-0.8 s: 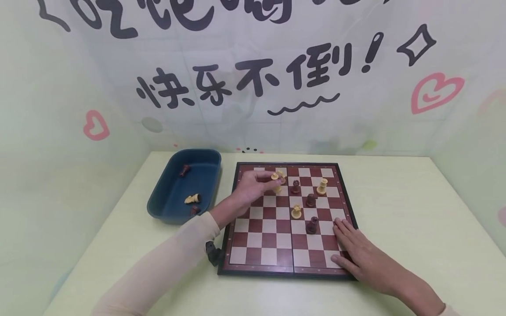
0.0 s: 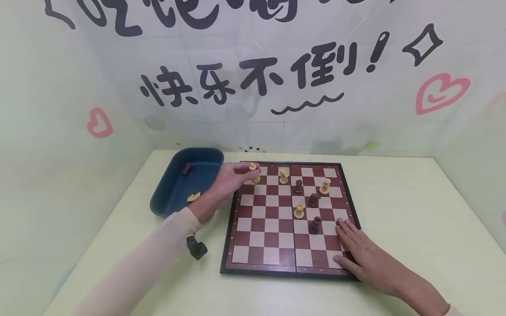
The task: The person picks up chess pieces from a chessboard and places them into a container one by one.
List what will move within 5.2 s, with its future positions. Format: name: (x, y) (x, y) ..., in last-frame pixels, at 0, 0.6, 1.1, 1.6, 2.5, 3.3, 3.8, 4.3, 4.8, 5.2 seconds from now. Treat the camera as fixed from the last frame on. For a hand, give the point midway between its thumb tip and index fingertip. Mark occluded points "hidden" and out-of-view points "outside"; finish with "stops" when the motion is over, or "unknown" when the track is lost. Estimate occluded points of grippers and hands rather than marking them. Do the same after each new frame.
cream chess pawn: (255, 174) (231, 170) (218, 169) (205, 171) (211, 177) stops
left hand: (253, 169) (228, 166) (215, 164) (202, 165) (201, 165) (229, 165) (249, 165) (261, 164) (272, 166) (276, 169)

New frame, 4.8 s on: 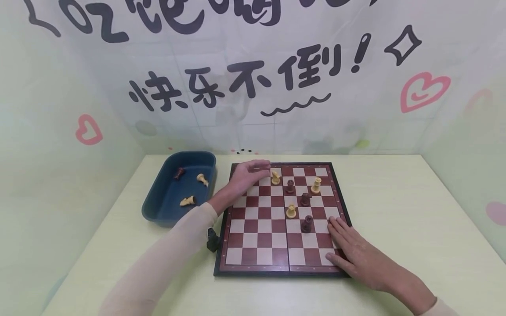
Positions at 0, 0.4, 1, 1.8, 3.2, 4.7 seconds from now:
cream chess knight: (275, 177) (275, 177) (275, 177) (276, 178) (262, 166) (216, 161)
left hand: (264, 167) (267, 170) (272, 175) (273, 176) (258, 163) (211, 158)

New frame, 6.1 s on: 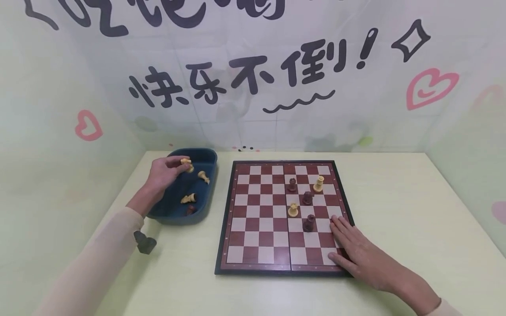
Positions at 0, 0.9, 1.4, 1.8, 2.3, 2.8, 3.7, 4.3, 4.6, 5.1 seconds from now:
cream chess knight: (188, 165) (201, 193) stops
left hand: (183, 161) (194, 158) (207, 159) (216, 160) (227, 164) (241, 169) (264, 187) (269, 195) (274, 198) (282, 204)

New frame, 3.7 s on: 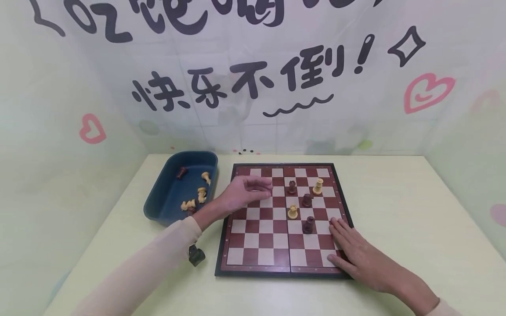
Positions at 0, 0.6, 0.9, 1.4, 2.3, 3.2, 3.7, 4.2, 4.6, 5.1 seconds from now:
cream chess pawn: (293, 212) (293, 212) (293, 212) (293, 212) (294, 211) (294, 208) (285, 203) (275, 200) (268, 197) (256, 193)
left hand: (264, 189) (269, 197) (273, 200) (282, 206) (291, 211) (290, 207) (282, 202) (272, 198) (265, 195) (253, 189)

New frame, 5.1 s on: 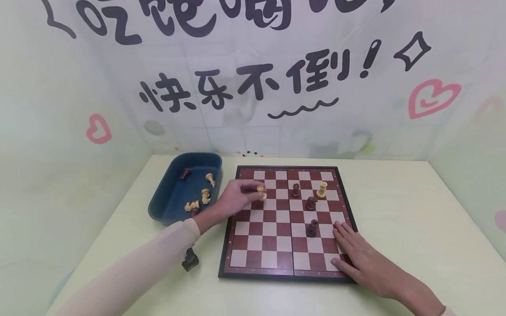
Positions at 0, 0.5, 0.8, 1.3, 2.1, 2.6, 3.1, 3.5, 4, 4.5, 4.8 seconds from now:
cream chess pawn: (262, 193) (244, 182) (232, 176) (219, 172) (196, 174) stops
left hand: (257, 190) (240, 179) (228, 173) (213, 168) (191, 170) (188, 167) (201, 170) (216, 176) (230, 179) (249, 181) (256, 183)

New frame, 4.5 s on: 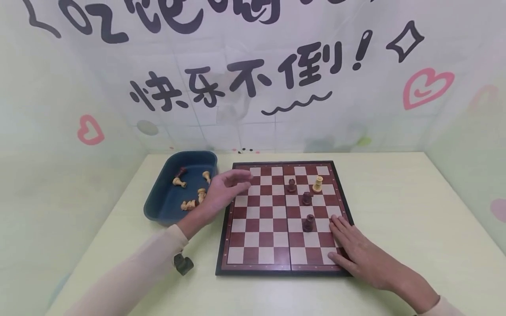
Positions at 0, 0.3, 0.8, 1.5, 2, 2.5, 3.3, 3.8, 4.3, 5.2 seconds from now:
dark brown chess piece: (308, 223) (308, 223) (308, 223) (308, 223) (308, 223) (309, 223) (306, 205) (300, 203) (295, 205) (273, 193)
left hand: (243, 179) (250, 180) (263, 188) (290, 207) (307, 220) (309, 222) (303, 202) (298, 200) (293, 202) (270, 189)

